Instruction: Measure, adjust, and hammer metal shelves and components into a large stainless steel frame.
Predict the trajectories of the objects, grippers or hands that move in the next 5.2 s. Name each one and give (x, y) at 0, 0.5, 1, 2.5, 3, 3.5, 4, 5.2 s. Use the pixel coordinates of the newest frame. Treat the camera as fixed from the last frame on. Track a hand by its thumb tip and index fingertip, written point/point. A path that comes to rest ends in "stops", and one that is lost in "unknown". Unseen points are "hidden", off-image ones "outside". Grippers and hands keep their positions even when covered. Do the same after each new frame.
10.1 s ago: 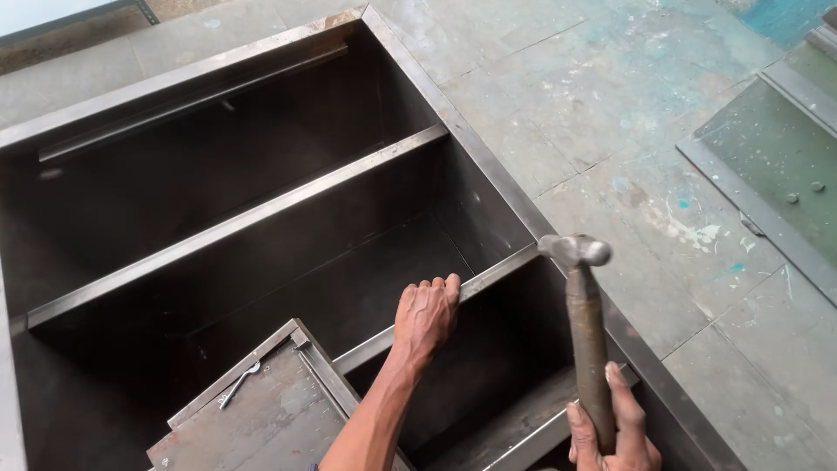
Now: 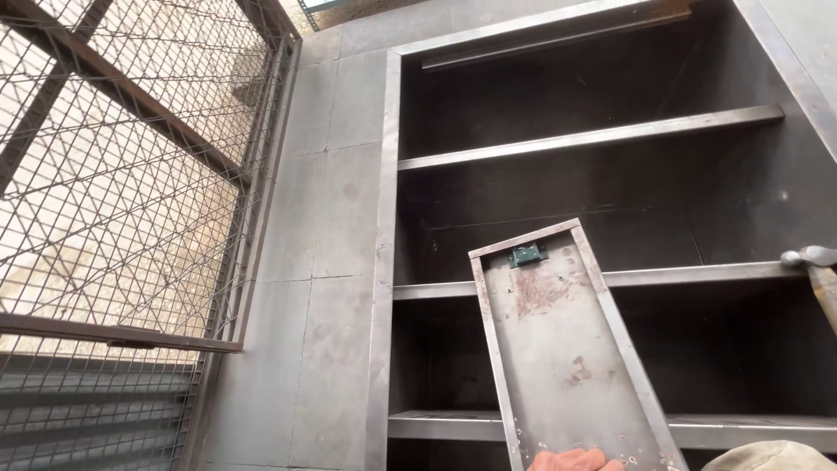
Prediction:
ball-peen hammer with worn wooden handle: (825, 290) (825, 290) (696, 271) hidden hidden outside outside outside
rectangular steel door panel with green lock: (569, 360) (603, 339) stops
left hand: outside (617, 442)/(608, 413) (417, 244)/(415, 249) (470, 335)/(469, 331) (410, 276)/(422, 280) (425, 356)/(423, 365) (427, 359)/(424, 366) (608, 456)/(594, 455)

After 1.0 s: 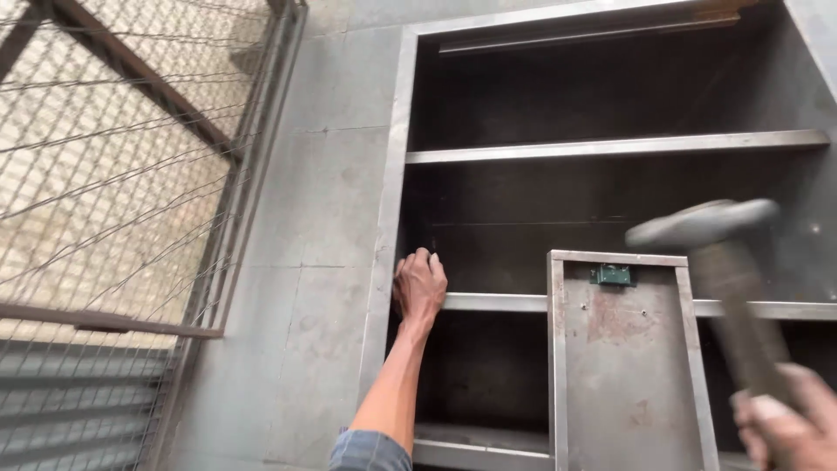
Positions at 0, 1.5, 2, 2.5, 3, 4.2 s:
ball-peen hammer with worn wooden handle: (743, 321) hidden hidden outside outside outside
left hand: (434, 254)/(430, 258) (487, 363)/(485, 359) (422, 286)/(433, 291) (432, 379)/(429, 387) (435, 383)/(431, 390) outside

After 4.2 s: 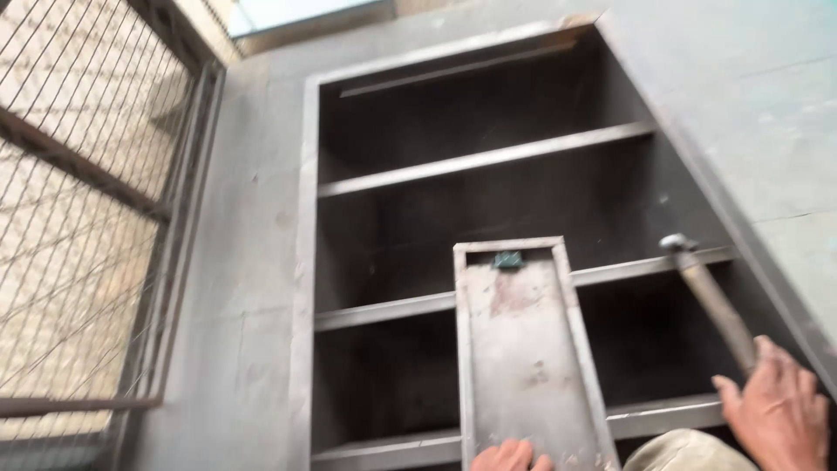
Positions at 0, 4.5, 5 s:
rectangular steel door panel with green lock: (526, 360) outside outside
left hand: outside (508, 448)/(511, 437) (521, 441)/(521, 433)

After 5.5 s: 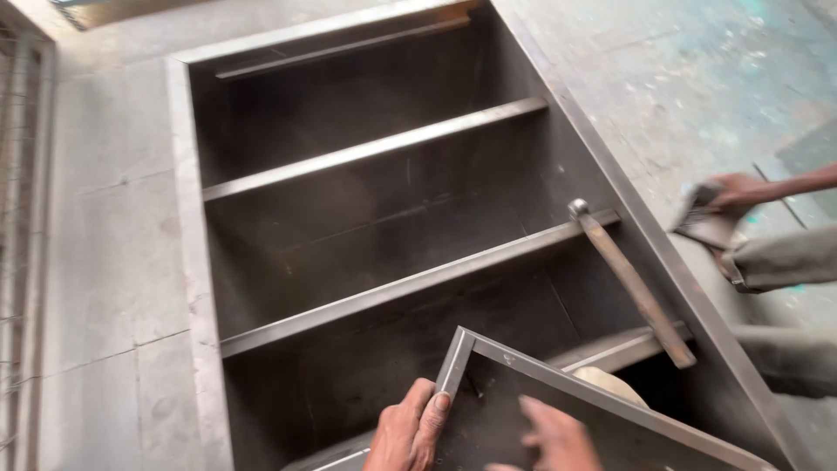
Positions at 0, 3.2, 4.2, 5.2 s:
rectangular steel door panel with green lock: (575, 421) (339, 311) stops
thin pointed steel punch: hidden (713, 232) (621, 258) (495, 258)
left hand: (442, 392)/(436, 414) (481, 338)/(482, 346) (508, 242)/(513, 246) (451, 205)/(445, 219)
right hand: (515, 459)/(536, 398) (503, 241)/(502, 245) (653, 254)/(645, 239) (498, 254)/(499, 269)

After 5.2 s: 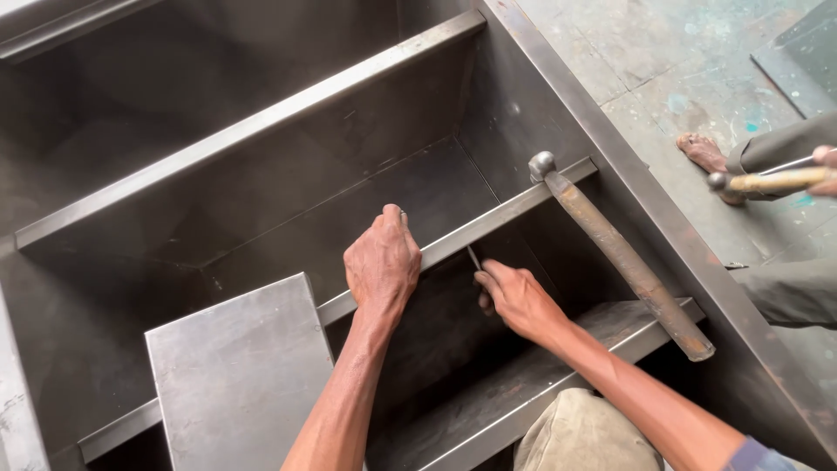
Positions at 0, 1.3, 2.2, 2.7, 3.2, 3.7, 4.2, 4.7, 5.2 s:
thin pointed steel punch: (480, 268) (495, 256) (512, 301) (675, 385) (641, 379) (512, 304) (501, 280) (447, 335) (495, 280)
left hand: (401, 218)/(397, 236) (405, 214)/(400, 224) (399, 239)/(402, 233) (480, 253)/(486, 252) (484, 244)/(487, 241) (415, 202)/(415, 206) (416, 204)/(413, 208) (414, 214)/(413, 215) (417, 204)/(413, 214)
right hand: (478, 274)/(482, 290) (480, 263)/(484, 278) (495, 284)/(502, 300) (704, 372)/(679, 372) (647, 379)/(631, 369) (534, 311)/(529, 315) (508, 284)/(496, 301) (457, 334)/(461, 340) (492, 282)/(495, 305)

